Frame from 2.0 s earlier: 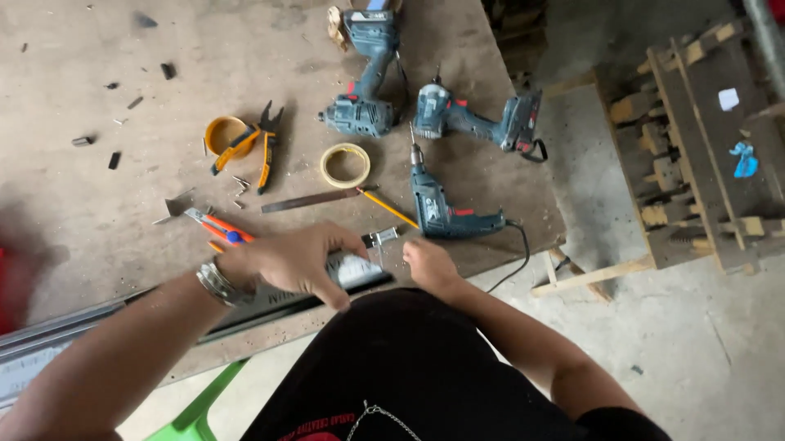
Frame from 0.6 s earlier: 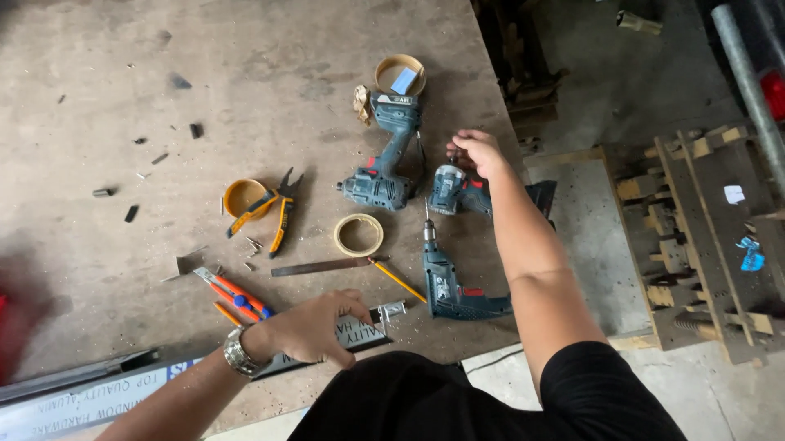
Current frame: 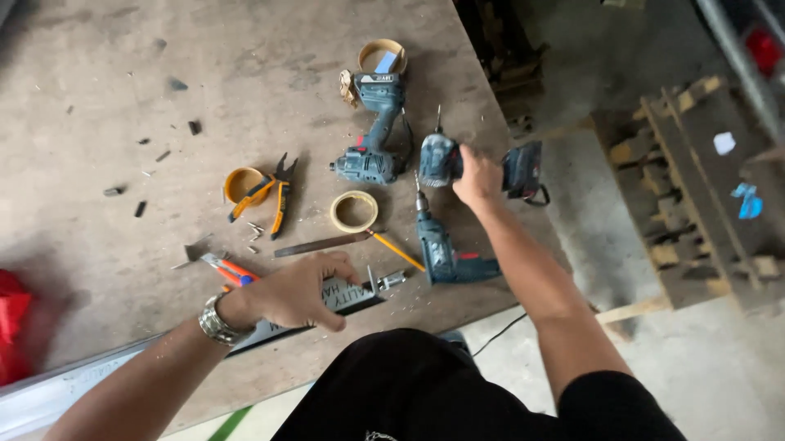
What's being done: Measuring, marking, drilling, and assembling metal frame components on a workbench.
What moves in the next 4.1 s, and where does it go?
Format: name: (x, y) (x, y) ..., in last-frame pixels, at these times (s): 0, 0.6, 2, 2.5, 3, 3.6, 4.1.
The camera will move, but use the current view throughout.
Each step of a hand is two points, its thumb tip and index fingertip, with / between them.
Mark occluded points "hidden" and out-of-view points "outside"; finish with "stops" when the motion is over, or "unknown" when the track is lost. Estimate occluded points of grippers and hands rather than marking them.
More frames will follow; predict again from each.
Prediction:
cordless impact driver with bit: (472, 169) (457, 389) (415, 371) (419, 376) (420, 377) (418, 367) (414, 357)
long black aluminum profile with label film: (147, 355) (232, 315) stops
left hand: (341, 320)/(357, 296) (351, 298)/(374, 255) (344, 302)/(369, 264) (344, 301)/(367, 266) (346, 299)/(367, 267) (347, 304)/(368, 271) (340, 298)/(364, 264)
right hand: (461, 176)/(464, 152) (444, 375)/(445, 353) (397, 369)/(413, 347) (399, 372)/(414, 351) (398, 368)/(414, 352) (396, 360)/(417, 321) (398, 350)/(411, 329)

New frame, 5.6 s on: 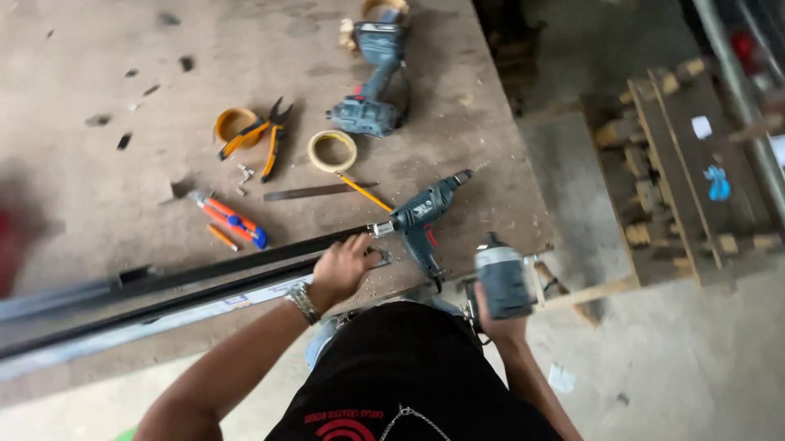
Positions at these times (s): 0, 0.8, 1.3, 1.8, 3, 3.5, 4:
cordless impact driver with bit: (498, 285) (533, 291) (445, 337) (380, 348) (491, 322) (449, 325) (417, 316)
long black aluminum profile with label film: (184, 316) (166, 333) (166, 333) (166, 333) (186, 296) (160, 258) (108, 268)
small screw: hidden hidden (318, 233) (351, 252) (462, 232) (429, 230) (390, 228)
left hand: (366, 274)/(372, 260) (252, 192)/(245, 191) (314, 234)/(317, 217) (351, 254)/(360, 240) (353, 258)/(372, 230) (362, 222)/(393, 167) (332, 226)/(388, 168)
right hand: (477, 285)/(486, 270) (505, 287)/(514, 288) (419, 340)/(436, 323) outside/(335, 422) (441, 332)/(442, 314) (432, 307)/(428, 292) (404, 312)/(408, 279)

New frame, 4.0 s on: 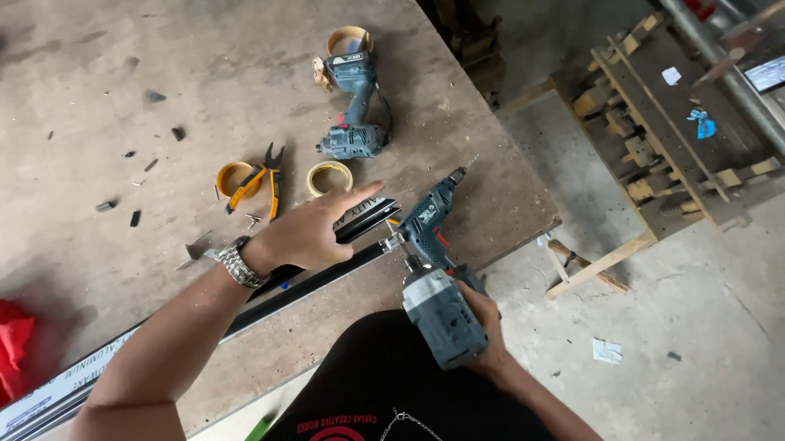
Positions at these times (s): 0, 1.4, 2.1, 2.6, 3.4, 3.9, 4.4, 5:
cordless impact driver with bit: (444, 315) (442, 308) (444, 308) (451, 308) (454, 296) (452, 292) stops
long black aluminum profile with label film: (147, 337) (145, 336) (147, 334) (147, 334) (146, 336) (142, 335) (160, 325) (154, 328)
small screw: (399, 238) (382, 227) (382, 229) hidden hidden hidden hidden hidden
left hand: (345, 248)/(384, 183) (343, 251)/(394, 187) (343, 252)/(394, 194) (344, 253)/(397, 197) (347, 257)/(396, 190) stops
right hand: (430, 314)/(427, 282) (423, 321)/(428, 276) (423, 317)/(426, 273) (429, 314)/(428, 269) (428, 297)/(429, 277) (417, 295)/(415, 283) (414, 293)/(413, 273) (430, 295)/(439, 260)

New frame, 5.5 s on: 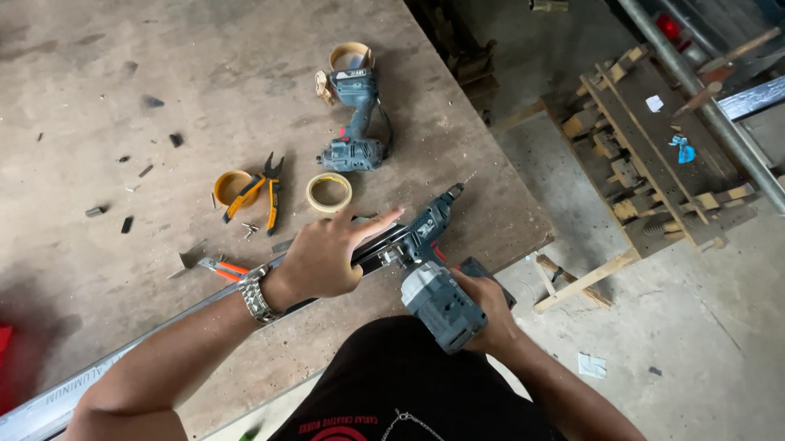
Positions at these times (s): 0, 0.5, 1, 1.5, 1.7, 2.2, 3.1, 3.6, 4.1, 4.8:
cordless impact driver with bit: (450, 304) (478, 301) (466, 301) (521, 170) (483, 129) (440, 127) stops
corded drill: (428, 225) (428, 225) (428, 225) (428, 225) (428, 225) (428, 225) (443, 218) (458, 200) stops
long yellow pencil: hidden (371, 232) (371, 232) (371, 232) (371, 232) (371, 232) (441, 232) (477, 209) (470, 310) (417, 277)
long black aluminum profile with label film: (153, 337) (192, 352) (198, 322) (226, 343) stops
long black aluminum profile with label film: (282, 314) (282, 314) (282, 314) (225, 413) outside (237, 367) stops
small metal corner bracket: hidden hidden hidden hidden hidden hidden (269, 313) (231, 331) (434, 305) (390, 270)
left hand: (349, 268)/(403, 204) (382, 284)/(392, 219) (381, 250)/(358, 220) (409, 295)/(397, 290) (407, 298)/(399, 288) (197, 302)/(197, 295) (291, 330)/(286, 329) (258, 336)/(255, 338) (436, 311)/(423, 299) (386, 272)/(395, 258)
right hand: (430, 312)/(432, 272) (459, 310)/(452, 280) (459, 324)/(447, 287) (501, 180)/(518, 163) (464, 144)/(478, 119) (387, 189)/(397, 175) (445, 256)/(471, 233) (468, 235)/(484, 209) (449, 307)/(434, 292) (420, 279)/(415, 268)

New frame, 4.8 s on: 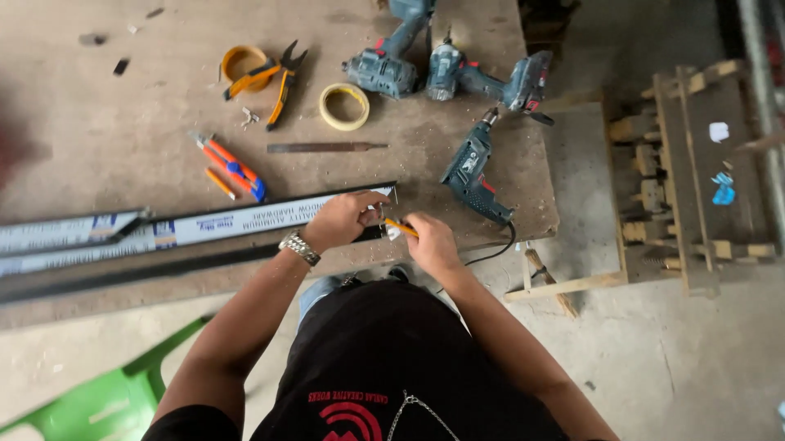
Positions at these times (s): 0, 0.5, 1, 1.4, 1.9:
long yellow pencil: (402, 228) (397, 236) (393, 236) (447, 257) (403, 238)
small metal corner bracket: (378, 213) (398, 225) (396, 233) (398, 226) (397, 225)
left hand: (373, 213)/(387, 202) (395, 226)/(406, 222) (398, 228)/(397, 232) (387, 226)/(390, 231) (377, 222)/(391, 230)
right hand: (406, 233)/(405, 220) (400, 239)/(406, 242) (397, 241)/(405, 239) (461, 256)/(441, 261) (407, 251)/(410, 246)

